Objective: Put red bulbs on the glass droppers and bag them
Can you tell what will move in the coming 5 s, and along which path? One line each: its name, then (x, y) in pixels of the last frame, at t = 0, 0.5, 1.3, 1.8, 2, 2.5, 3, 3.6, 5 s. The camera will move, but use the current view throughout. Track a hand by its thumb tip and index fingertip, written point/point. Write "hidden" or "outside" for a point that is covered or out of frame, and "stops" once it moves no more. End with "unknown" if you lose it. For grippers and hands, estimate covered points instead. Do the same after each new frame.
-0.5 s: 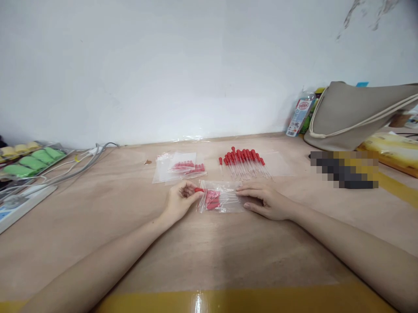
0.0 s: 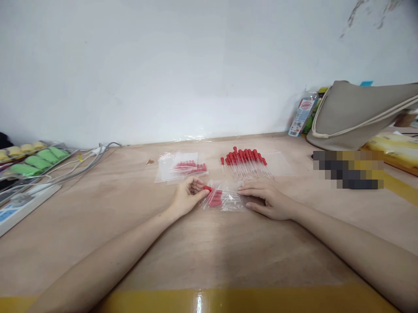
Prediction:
clear zip bag of red-bulb droppers: (225, 197) (225, 197) (224, 196) (223, 197) (223, 197) (223, 198) (212, 192) (196, 168) (194, 170)
empty clear zip bag: hidden hidden hidden hidden hidden hidden hidden (279, 164) (233, 200)
left hand: (208, 191)/(203, 184) (214, 189)/(212, 187) (205, 197)/(206, 194) (200, 188)/(196, 184) (205, 184)/(198, 179) (212, 193)/(209, 183) (203, 187)/(195, 182) (204, 164)/(201, 161) (211, 205)/(216, 197)
right hand: (249, 206)/(237, 194) (249, 206)/(238, 194) (250, 207)/(238, 192) (249, 207)/(238, 192) (250, 208)/(237, 193) (250, 208)/(238, 194) (255, 187)/(251, 182) (281, 162)/(289, 158) (239, 206)/(233, 190)

